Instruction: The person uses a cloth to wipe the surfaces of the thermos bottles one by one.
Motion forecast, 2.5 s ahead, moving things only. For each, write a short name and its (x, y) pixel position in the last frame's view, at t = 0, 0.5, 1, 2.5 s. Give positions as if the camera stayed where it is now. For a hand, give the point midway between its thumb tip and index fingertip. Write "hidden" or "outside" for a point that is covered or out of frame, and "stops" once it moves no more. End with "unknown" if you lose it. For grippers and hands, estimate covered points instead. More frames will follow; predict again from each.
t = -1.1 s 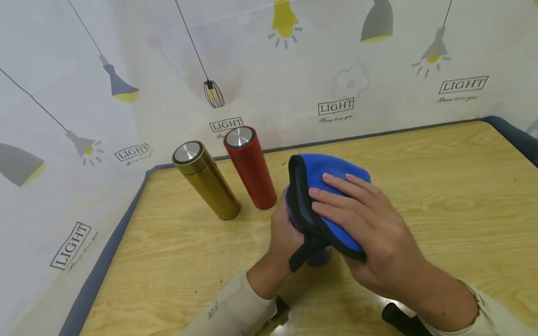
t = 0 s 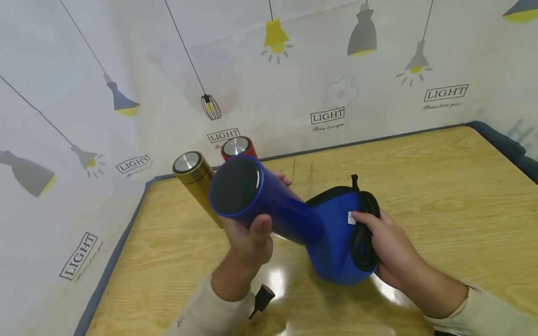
blue thermos bottle: (272, 203) (284, 205) (282, 208) (301, 164)
blue cloth with black trim: (341, 234) (331, 256) (332, 258) (336, 266)
left hand: (261, 190) (273, 190) (272, 187) (304, 140)
right hand: (346, 204) (338, 219) (337, 220) (347, 235)

